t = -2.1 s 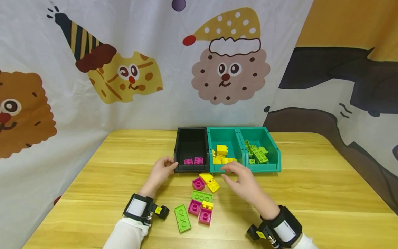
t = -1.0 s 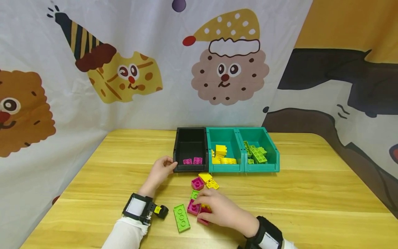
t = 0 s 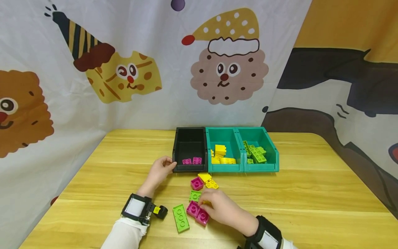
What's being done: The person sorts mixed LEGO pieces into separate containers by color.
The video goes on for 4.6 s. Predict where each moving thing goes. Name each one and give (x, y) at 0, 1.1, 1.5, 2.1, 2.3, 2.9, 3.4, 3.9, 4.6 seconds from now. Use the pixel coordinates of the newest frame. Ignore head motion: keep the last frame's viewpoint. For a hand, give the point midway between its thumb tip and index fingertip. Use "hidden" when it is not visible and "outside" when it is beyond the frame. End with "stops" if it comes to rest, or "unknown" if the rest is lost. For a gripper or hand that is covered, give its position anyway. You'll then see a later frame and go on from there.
small yellow brick: hidden (225, 164) (224, 158) (220, 156) (218, 156) hidden hidden hidden hidden
right hand: (201, 209) (224, 159) (225, 150) (221, 153) (220, 154) (220, 153) (216, 166) (212, 180) (212, 190)

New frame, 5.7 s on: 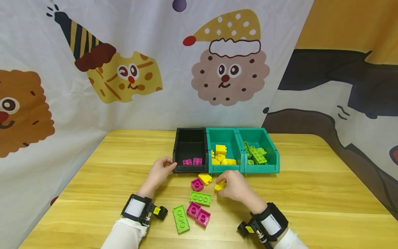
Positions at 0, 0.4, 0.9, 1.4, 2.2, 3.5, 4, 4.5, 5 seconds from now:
flat yellow brick: (220, 186) (225, 166) (221, 151) (217, 152) stops
square magenta brick: (203, 218) (203, 218) (203, 218) (203, 218) (203, 218) (201, 217) (201, 217) (202, 211) (201, 179)
right hand: (219, 190) (224, 167) (220, 151) (217, 154) (217, 160) (196, 222) (197, 222) (196, 216) (197, 181)

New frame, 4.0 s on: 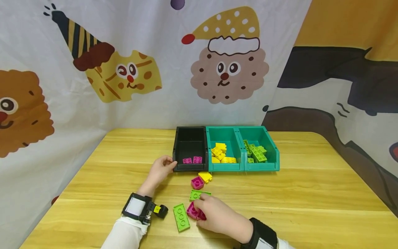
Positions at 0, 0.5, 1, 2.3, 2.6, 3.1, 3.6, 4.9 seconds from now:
square magenta brick: (201, 215) (202, 209) (201, 177) (188, 152) stops
right hand: (197, 221) (196, 214) (196, 180) (190, 153) (190, 153) (183, 155) (182, 164) (178, 215)

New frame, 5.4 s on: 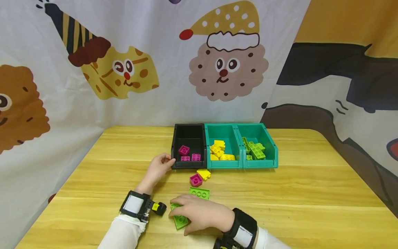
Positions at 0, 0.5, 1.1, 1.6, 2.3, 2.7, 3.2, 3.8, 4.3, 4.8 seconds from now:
long lime green plate: (180, 217) (176, 215) (183, 190) (213, 150) (254, 141) (252, 146) stops
right hand: (177, 227) (173, 222) (180, 195) (210, 151) (253, 139) (252, 146) (250, 148) (246, 144) (220, 163) (208, 176)

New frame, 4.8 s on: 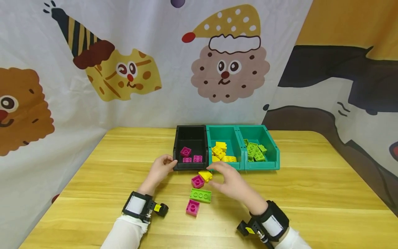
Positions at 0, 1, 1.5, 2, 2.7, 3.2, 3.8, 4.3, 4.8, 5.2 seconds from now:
long lime green plate: (201, 196) (200, 195) (200, 191) (208, 177) (253, 140) (264, 144) (261, 146) (259, 147) (262, 150) (262, 150)
right hand: (209, 177) (205, 198) (205, 194) (214, 179) (259, 143) (268, 153) (264, 154) (262, 145) (232, 157) (214, 175)

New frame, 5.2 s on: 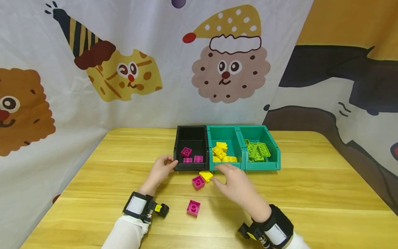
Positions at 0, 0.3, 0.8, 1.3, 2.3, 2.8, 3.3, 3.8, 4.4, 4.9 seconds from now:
square magenta brick: (193, 207) (193, 207) (192, 209) (192, 212) (200, 169) (192, 157) stops
right hand: (215, 175) (195, 196) (186, 213) (192, 217) (196, 172) (192, 156) (188, 157) (194, 153) (209, 166) (196, 182)

